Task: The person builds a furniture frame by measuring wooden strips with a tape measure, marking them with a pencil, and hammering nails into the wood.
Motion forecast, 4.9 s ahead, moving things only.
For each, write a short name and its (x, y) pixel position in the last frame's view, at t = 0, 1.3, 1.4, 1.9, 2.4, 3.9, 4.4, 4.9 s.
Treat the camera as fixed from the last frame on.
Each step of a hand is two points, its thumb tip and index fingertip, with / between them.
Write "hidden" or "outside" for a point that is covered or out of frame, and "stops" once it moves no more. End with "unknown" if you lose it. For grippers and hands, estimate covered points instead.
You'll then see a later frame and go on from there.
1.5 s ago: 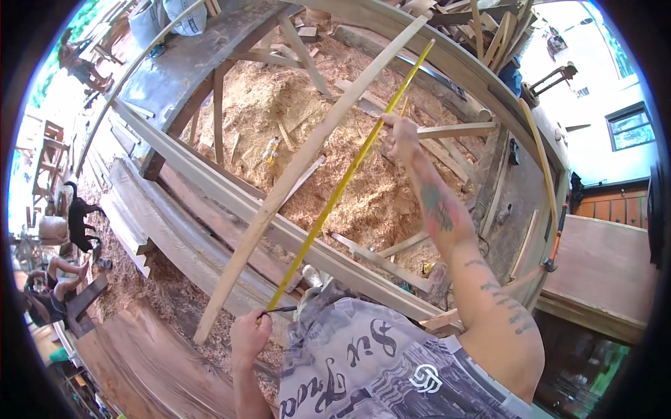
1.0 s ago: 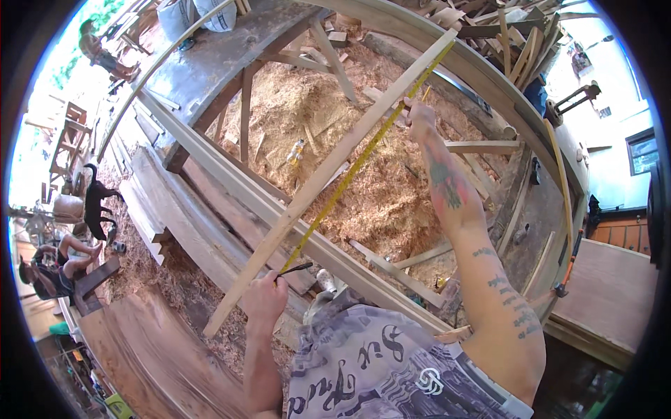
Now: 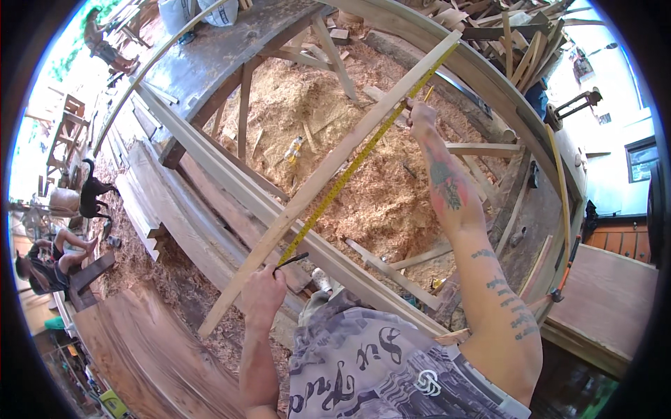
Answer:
yellow tape measure: (277, 268) (285, 243) (286, 241) stops
yellow pencil: (428, 95) (399, 139) (369, 170) (323, 218) (342, 195) (324, 221) stops
left hand: (276, 271)/(273, 274) (284, 261)/(283, 263) stops
right hand: (409, 97)/(406, 102) (395, 128)/(375, 140) (355, 172)/(347, 179) (311, 231)/(304, 226) (345, 194)/(331, 184) (309, 227)/(300, 225) stops

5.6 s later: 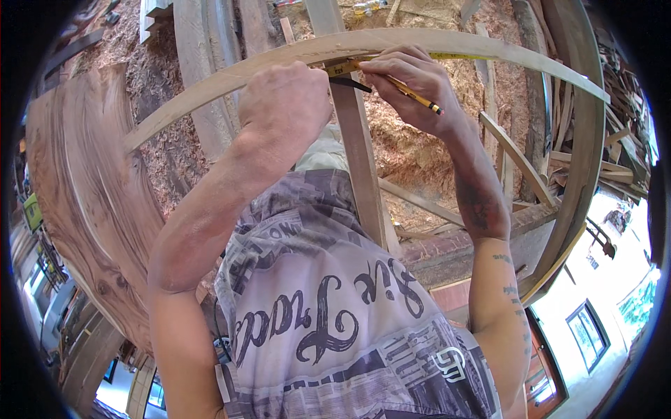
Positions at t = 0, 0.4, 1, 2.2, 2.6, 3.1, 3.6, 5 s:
yellow tape measure: (331, 70) (333, 70) (332, 72) (304, 78) (303, 77) (326, 68) (329, 67) (269, 205)
yellow pencil: (402, 88) (403, 87) (410, 88) hidden hidden hidden hidden (408, 279)
left hand: (308, 96)/(298, 97) (308, 97)/(299, 96) (308, 100)/(302, 100) (300, 88)/(280, 92) (299, 88)/(282, 95) (302, 96)/(297, 92) (307, 96)/(303, 92) (292, 229)/(280, 175)
right hand: (373, 80)/(366, 67) (376, 80)/(367, 65) (383, 85)/(377, 72) (541, 79)/(534, 75) (542, 79)/(534, 77) (547, 74)/(541, 64) (548, 77)/(543, 65) (388, 266)/(414, 260)

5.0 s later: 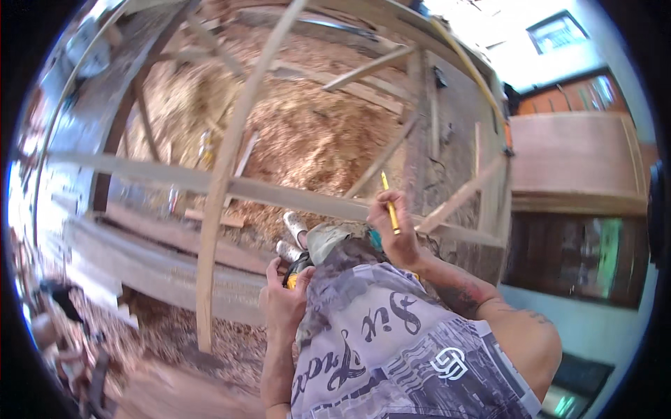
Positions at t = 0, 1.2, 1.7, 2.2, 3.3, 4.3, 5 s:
yellow tape measure: (294, 279) (356, 214) (363, 217) stops
claw hammer with orange and black handle: (507, 134) (507, 134) (503, 135) (500, 135) (473, 235) (254, 159) (311, 141)
left hand: (312, 269)/(278, 261) (372, 213)/(360, 192) (286, 265)/(290, 261) (314, 288)/(317, 279) (201, 180)/(202, 174) (216, 178)/(213, 175) (211, 186)/(206, 183)
right hand: (371, 216)/(377, 194) (558, 251)/(567, 241) (513, 183)/(513, 175) (505, 154)/(500, 149) (466, 243)/(459, 222) (257, 189)/(255, 170) (327, 171)/(328, 176)

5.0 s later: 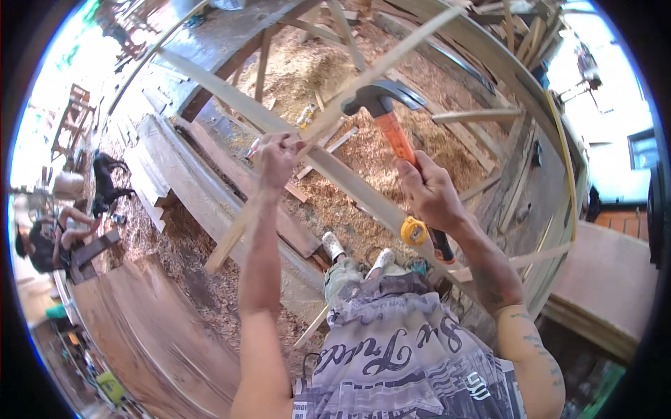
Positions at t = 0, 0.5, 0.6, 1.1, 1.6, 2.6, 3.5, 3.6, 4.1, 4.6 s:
claw hammer with orange and black handle: (398, 145) (447, 196) (448, 195) (448, 196) (416, 195) (369, 193) (335, 233) (344, 223) (396, 114) (381, 35)
left hand: (298, 141)/(294, 138) (305, 160)/(292, 155) (303, 161)/(290, 154) (303, 161)/(291, 156) (304, 161)/(293, 154) (311, 162)/(302, 157) (311, 161)/(301, 155) (311, 161)/(301, 155) (310, 161)/(303, 154) (310, 165)/(302, 161)
right hand: (401, 166)/(400, 173) (448, 210)/(446, 222) (449, 211)/(446, 222) (451, 208)/(444, 217) (424, 211)/(417, 213) (388, 213)/(388, 199) (351, 256)/(353, 243) (357, 247)/(359, 232) (403, 146)/(400, 164) (373, 64)/(375, 74)

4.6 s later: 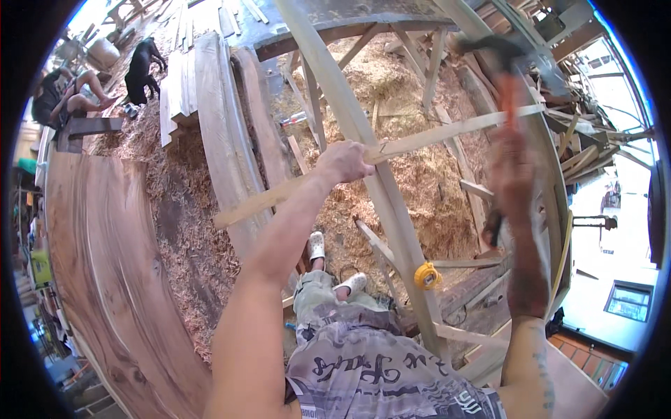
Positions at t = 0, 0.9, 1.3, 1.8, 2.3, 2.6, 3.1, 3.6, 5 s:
yellow tape measure: (427, 277) (427, 277) (427, 277) (427, 277) (427, 277) (427, 277) (422, 280) (331, 276) (284, 178)
claw hammer with orange and black handle: (507, 110) (457, 171) (435, 180) (463, 174) (492, 171) (503, 188) (472, 323) (459, 293) (434, 232)
left hand: (370, 169)/(362, 160) (380, 159)/(368, 148) (372, 168)/(359, 159) (376, 165)/(361, 156) (378, 166)/(365, 157) (367, 165)/(357, 141) (422, 302)/(426, 267) (322, 258)/(334, 275) (292, 189)/(282, 178)
right hand: (506, 137)/(495, 142) (457, 168)/(461, 178) (445, 188)/(443, 191) (443, 186)/(444, 191) (465, 196)/(463, 200) (487, 209)/(482, 217) (458, 326)/(448, 336) (434, 304)/(434, 308) (421, 228)/(419, 240)

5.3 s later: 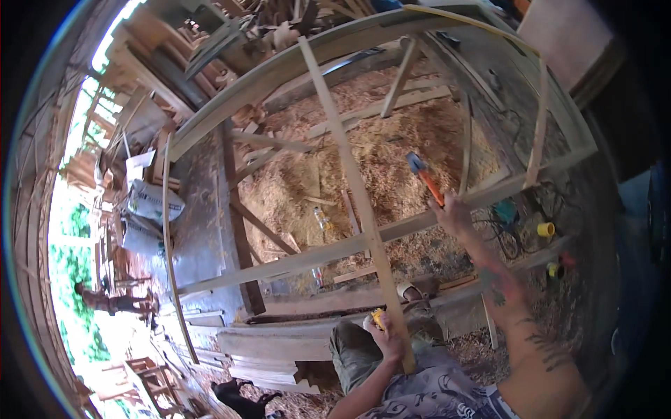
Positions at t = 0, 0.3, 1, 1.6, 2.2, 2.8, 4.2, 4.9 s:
yellow tape measure: (380, 319) (377, 314) (217, 317) (236, 324) (210, 325) (172, 353) (168, 299) (168, 304)
claw hammer with orange and black handle: (432, 189) (431, 189) (395, 237) (387, 244) (352, 262) (352, 262) hidden hidden
left hand: (382, 315)/(382, 316) (382, 309)/(378, 311) (215, 309)/(225, 311) (233, 317)/(245, 319) (238, 324)/(236, 314) (226, 361)/(235, 362) (193, 301)/(199, 302) (189, 309)/(194, 315)
right hand: (432, 202)/(444, 203) (429, 200)/(442, 202) (392, 247)/(418, 251) (387, 254)/(414, 251) (226, 320)/(225, 310) (137, 181)/(139, 177) (175, 204)/(178, 208) (174, 192)/(177, 195)

